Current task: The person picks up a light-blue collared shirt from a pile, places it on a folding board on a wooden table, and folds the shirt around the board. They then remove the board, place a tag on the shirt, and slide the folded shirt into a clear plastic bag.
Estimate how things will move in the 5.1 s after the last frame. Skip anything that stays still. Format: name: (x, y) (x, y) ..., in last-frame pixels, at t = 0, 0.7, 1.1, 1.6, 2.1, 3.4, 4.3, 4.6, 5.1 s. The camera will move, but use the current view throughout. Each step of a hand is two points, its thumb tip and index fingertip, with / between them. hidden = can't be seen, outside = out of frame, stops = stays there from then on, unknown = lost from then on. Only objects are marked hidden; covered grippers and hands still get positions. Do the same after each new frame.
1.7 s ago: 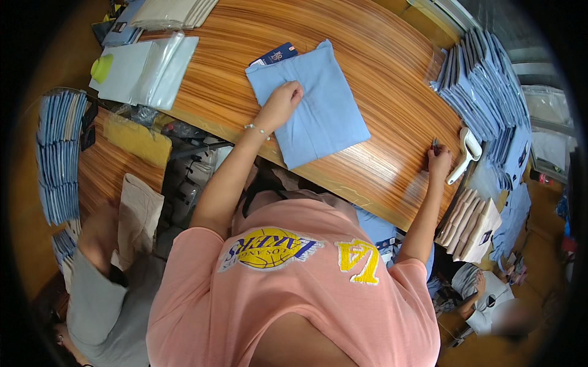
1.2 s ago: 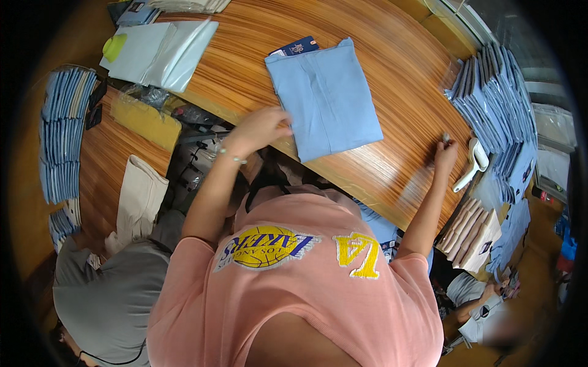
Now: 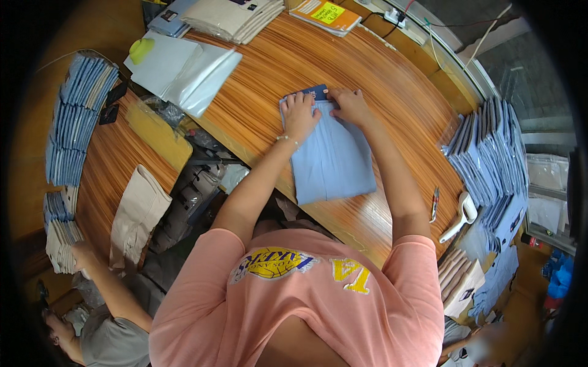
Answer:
light-blue folded shirt: (331, 151) (332, 153) (380, 117) (338, 167) stops
navy hang tag: (310, 94) (361, 99) (403, 107) (338, 164) (338, 164) (354, 195) (349, 182) (354, 179) (353, 174)
left hand: (317, 110)/(312, 101) (329, 104)/(321, 101) (360, 140)/(355, 127) (293, 162)/(292, 160) (283, 185)/(284, 177) (314, 198)/(320, 189) (319, 200)/(326, 191) (309, 180)/(307, 174) (282, 181)/(279, 171)
right hand: (333, 115)/(329, 96) (346, 115)/(348, 107) (396, 154)/(392, 144) (357, 212)/(361, 210) (332, 222)/(336, 220) (348, 185)/(355, 179) (351, 185)/(361, 179) (357, 181)/(369, 172) (338, 225)/(346, 220)

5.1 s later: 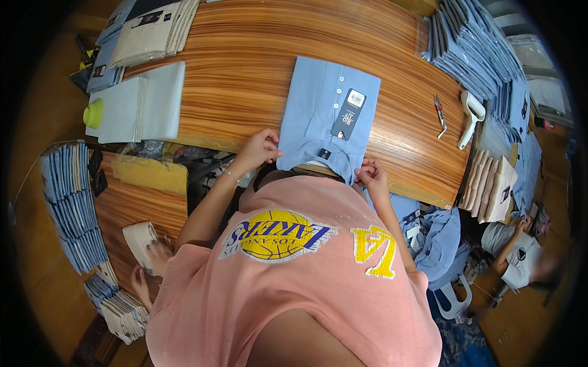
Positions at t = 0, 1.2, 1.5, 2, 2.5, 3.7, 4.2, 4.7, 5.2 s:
clear plastic bag: hidden hidden hidden hidden hidden (193, 106) (348, 38) (350, 38) (340, 30)
left hand: (282, 152)/(275, 144) (311, 178)/(330, 164) (315, 171)/(332, 155) (317, 170)/(336, 151) (234, 95)/(231, 77) (146, 69)/(163, 64) (302, 54)/(318, 57) (302, 50)/(306, 49) (303, 56)/(298, 54)
right hand: (355, 170)/(361, 162) (359, 122)/(367, 111) (385, 92)/(383, 90) (379, 85)/(380, 83) (389, 83)/(399, 74) (201, 95)/(193, 87) (374, 63)/(371, 63) (372, 70)/(367, 70) (367, 74)/(368, 77)

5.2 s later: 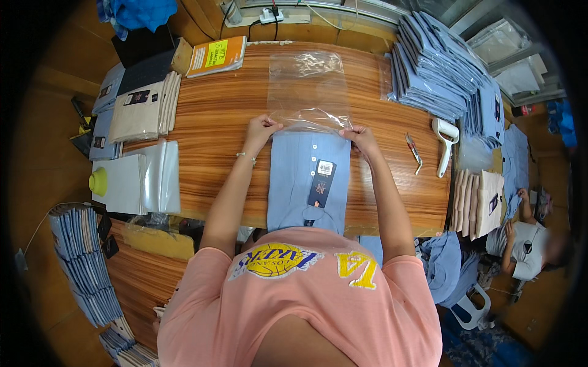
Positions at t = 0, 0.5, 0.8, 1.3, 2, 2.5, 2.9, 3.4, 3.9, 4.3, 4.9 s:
light-blue folded shirt: (309, 182) (309, 182) (309, 182) (309, 182) (309, 182) (306, 183) (308, 130) (304, 129) (307, 133) (310, 116) (308, 119)
navy hang tag: (321, 183) (321, 183) (321, 183) (321, 183) (321, 183) (317, 191) (318, 128) (316, 128) (316, 130) hidden hidden
clear plastic bag: (309, 94) (308, 97) (313, 106) (308, 140) (304, 179) (306, 183) (308, 131) (302, 135) (305, 137) (309, 117) (308, 129)
left hand: (280, 125)/(275, 125) (280, 140)/(283, 130) (276, 149)/(281, 136) (273, 189)/(278, 172) (269, 226)/(267, 224) (269, 227)/(265, 230) (286, 171)/(283, 147) (308, 191)/(302, 158) (307, 164)/(308, 134) (290, 127)/(297, 123) (294, 173)/(295, 167)
right hand: (340, 133)/(341, 135) (346, 141)/(347, 138) (347, 155)/(345, 150) (346, 193)/(338, 184) (338, 228)/(339, 229) (337, 234)/(337, 235) (339, 169)/(337, 169) (328, 179)/(328, 168) (321, 176)/(316, 160) (328, 159)/(329, 149) (310, 169)/(309, 160)

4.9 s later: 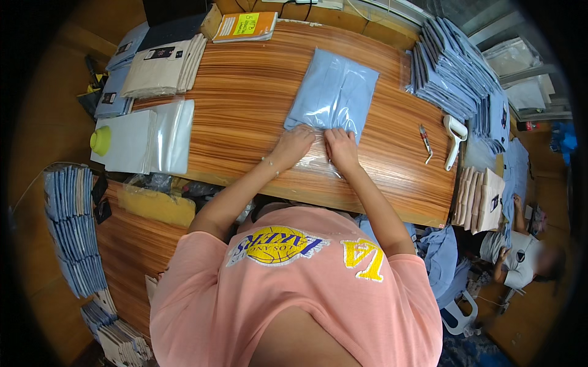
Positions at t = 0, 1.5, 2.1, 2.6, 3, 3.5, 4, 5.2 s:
light-blue folded shirt: (333, 95) (325, 101) (327, 106) (327, 106) (327, 106) (325, 108) (326, 106) (324, 114)
clear plastic bag: (330, 106) (323, 115) (326, 119) (324, 126) (323, 124) (322, 124) (326, 107) (325, 116)
left hand: (311, 145)/(313, 140) (291, 167)/(290, 162) (280, 154)/(285, 150) (274, 148)/(282, 144) (275, 144)/(281, 139) (279, 153)/(283, 146) (284, 119)/(283, 123) (271, 155)/(276, 152)
right hand: (326, 145)/(326, 136) (321, 147)/(314, 131) (278, 164)/(279, 161) (358, 258)/(361, 254) (353, 168)/(349, 161) (348, 171)/(346, 166) (357, 142)/(355, 145) (348, 177)/(343, 168)

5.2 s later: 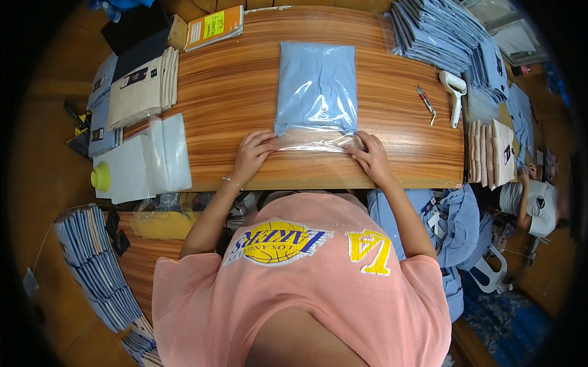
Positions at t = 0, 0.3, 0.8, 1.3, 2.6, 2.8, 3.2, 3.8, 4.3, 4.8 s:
light-blue folded shirt: (317, 88) (317, 88) (317, 88) (317, 88) (320, 104) stops
clear plastic bag: (317, 96) (314, 102) (315, 102) (313, 116) stops
left hand: (271, 149)/(275, 144) (274, 159)/(275, 151) (278, 158)/(277, 156) (266, 187)/(276, 173) (329, 134)/(314, 118) (324, 127)/(316, 121) (328, 132)/(320, 122) (327, 127)/(321, 119) (324, 123)/(318, 121) (327, 130)/(321, 124)
right hand: (355, 153)/(348, 145) (352, 165)/(350, 155) (358, 154)/(359, 155) (362, 185)/(353, 174) (333, 150)/(334, 144) (341, 121)/(341, 116) (328, 114)/(321, 106) (335, 106)/(330, 98) (337, 105)/(331, 96) (326, 112)/(321, 103)

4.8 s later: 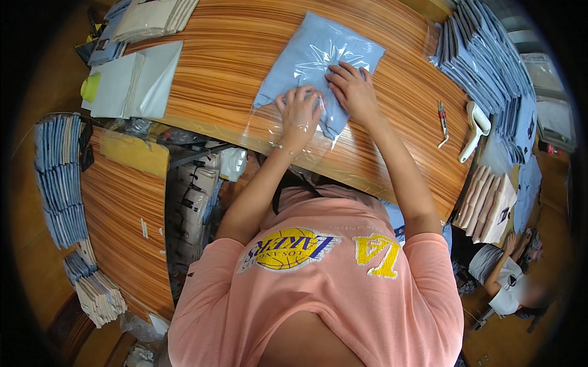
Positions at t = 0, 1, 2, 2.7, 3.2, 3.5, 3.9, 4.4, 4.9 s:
clear plastic bag: (315, 84) (311, 92) (310, 93) (311, 92) (310, 91) (311, 87) (315, 75) (319, 73) (319, 72)
left hand: (323, 105)/(320, 97) (259, 142)/(282, 123) (263, 129)/(294, 116) (265, 134)/(295, 120) (267, 133)/(295, 119) (267, 131)/(293, 119) (271, 99)/(287, 104) (272, 78)/(273, 83) (272, 74)/(270, 78)
right hand: (331, 86)/(329, 75) (317, 111)/(319, 77) (341, 150)/(332, 139) (336, 156)/(328, 147) (335, 155)/(334, 149) (332, 150)/(336, 148) (354, 119)/(344, 122) (360, 110)/(349, 112) (358, 106)/(352, 112)

